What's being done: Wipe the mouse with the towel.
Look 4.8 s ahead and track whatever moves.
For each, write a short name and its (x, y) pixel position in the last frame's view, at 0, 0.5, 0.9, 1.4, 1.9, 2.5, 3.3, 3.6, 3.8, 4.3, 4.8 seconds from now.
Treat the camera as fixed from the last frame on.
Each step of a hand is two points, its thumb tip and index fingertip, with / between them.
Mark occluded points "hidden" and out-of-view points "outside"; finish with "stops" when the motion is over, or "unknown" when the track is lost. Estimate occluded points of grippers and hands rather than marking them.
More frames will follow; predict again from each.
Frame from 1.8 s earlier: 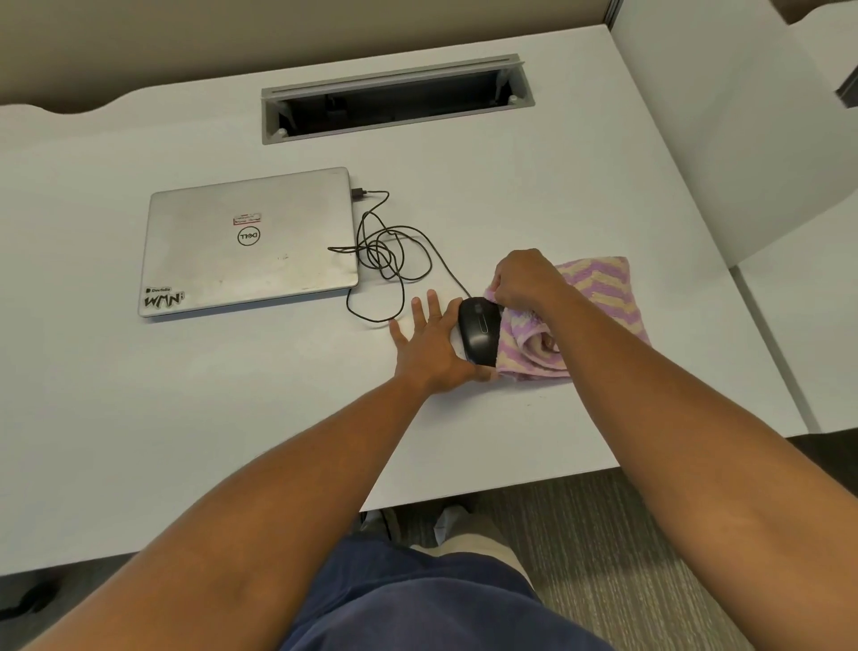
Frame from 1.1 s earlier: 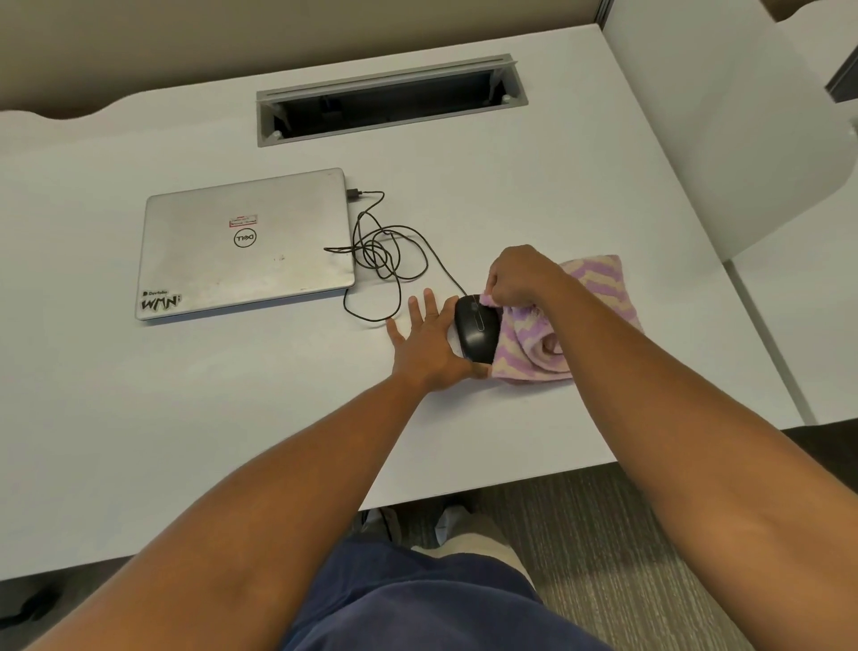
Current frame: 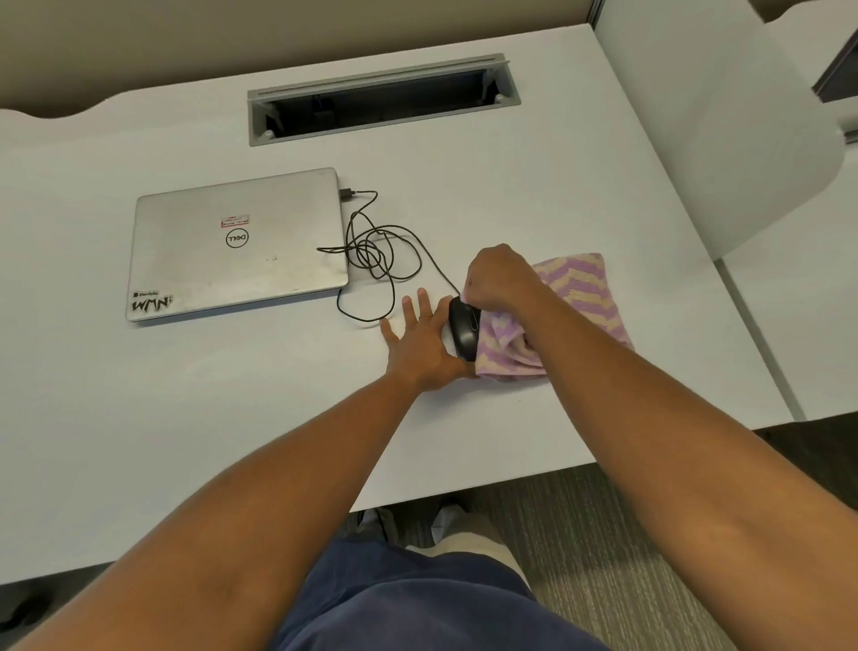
pink and cream zigzag towel: (558, 315) (540, 327) (546, 316) (545, 331) (549, 319) (549, 329) (558, 315) (555, 321) (562, 317) (561, 321) (551, 335)
right hand: (474, 298)/(480, 302) (479, 328)/(471, 321) (459, 314)/(456, 309) (492, 359)/(486, 340) (467, 318)/(460, 317) (476, 329)/(466, 321) (474, 302)/(472, 301) (488, 306)/(481, 304) (471, 301)/(468, 300) (469, 313)/(463, 307) (499, 364)/(493, 354)

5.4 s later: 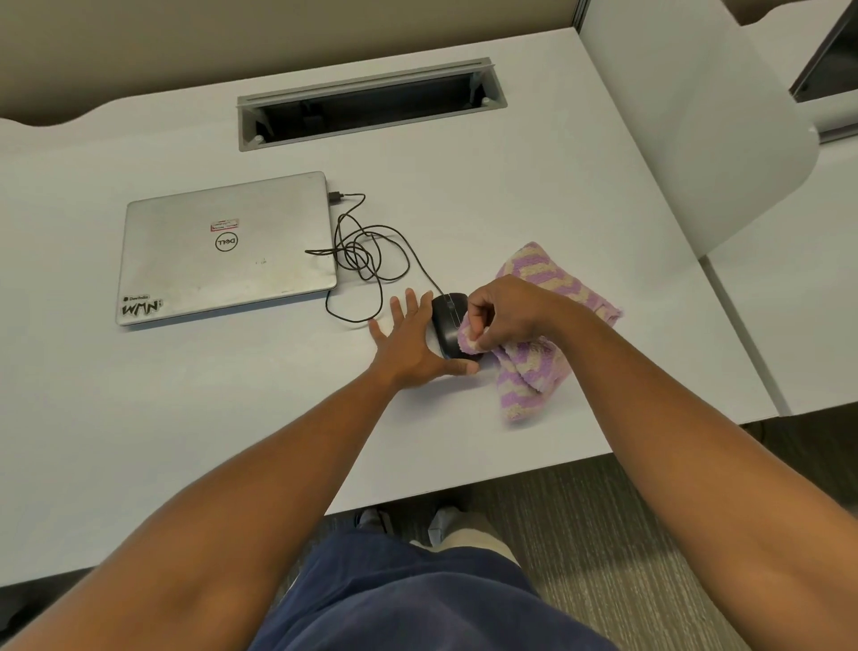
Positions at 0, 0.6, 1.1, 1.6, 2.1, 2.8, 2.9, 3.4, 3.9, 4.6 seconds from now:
pink and cream zigzag towel: (542, 332) (542, 330) (540, 339) (551, 332) (554, 325) (541, 332) (542, 319) (538, 308) (533, 304) (534, 326)
left hand: (478, 368)/(426, 291) (456, 327)/(425, 293) (453, 328)/(429, 294) (455, 328)/(426, 292) (457, 327)/(425, 292) (473, 369)/(428, 294) stops
right hand: (484, 350)/(480, 337) (487, 359)/(483, 347) (471, 367)/(469, 364) (503, 348)/(499, 342) (470, 325)/(463, 320) (471, 341)/(469, 330) (465, 313)/(463, 307) (459, 293)/(454, 294) (445, 295)/(440, 297) (483, 319)/(477, 303)

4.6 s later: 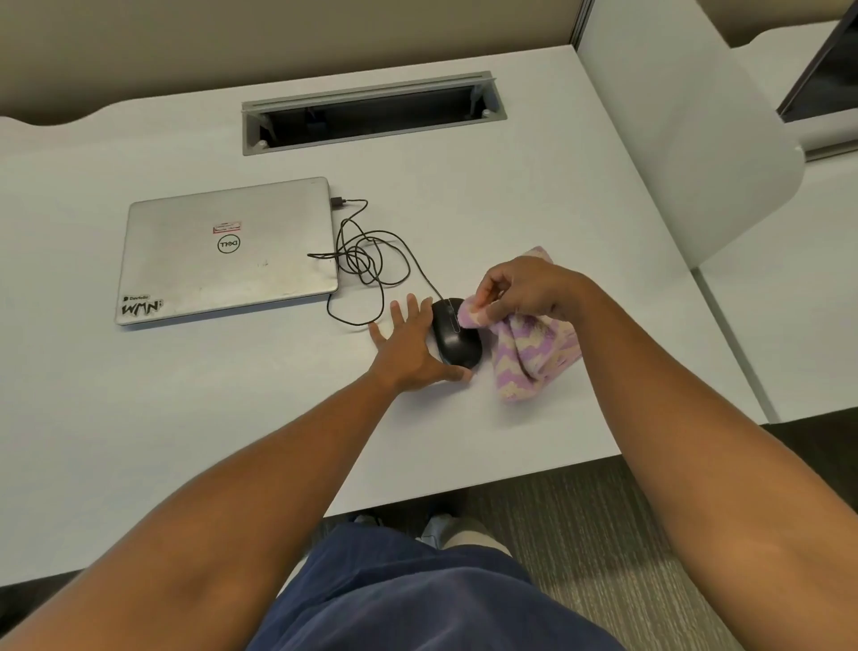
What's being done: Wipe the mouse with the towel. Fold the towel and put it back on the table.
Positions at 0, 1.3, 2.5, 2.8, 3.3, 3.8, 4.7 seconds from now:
pink and cream zigzag towel: (534, 332) (547, 195) (523, 204) (534, 213) (530, 262) (519, 260) (530, 254)
left hand: (472, 376)/(425, 296) (545, 188)/(558, 173) (521, 110)/(531, 109) (494, 151)/(502, 156) (487, 210)/(489, 206) (504, 200)/(504, 178) (521, 227)/(513, 198)
right hand: (484, 324)/(478, 308) (580, 131)/(565, 147) (578, 122)/(584, 131) (575, 157)/(568, 165) (555, 204)/(559, 216) (535, 191)/(542, 179) (528, 229)/(530, 200)

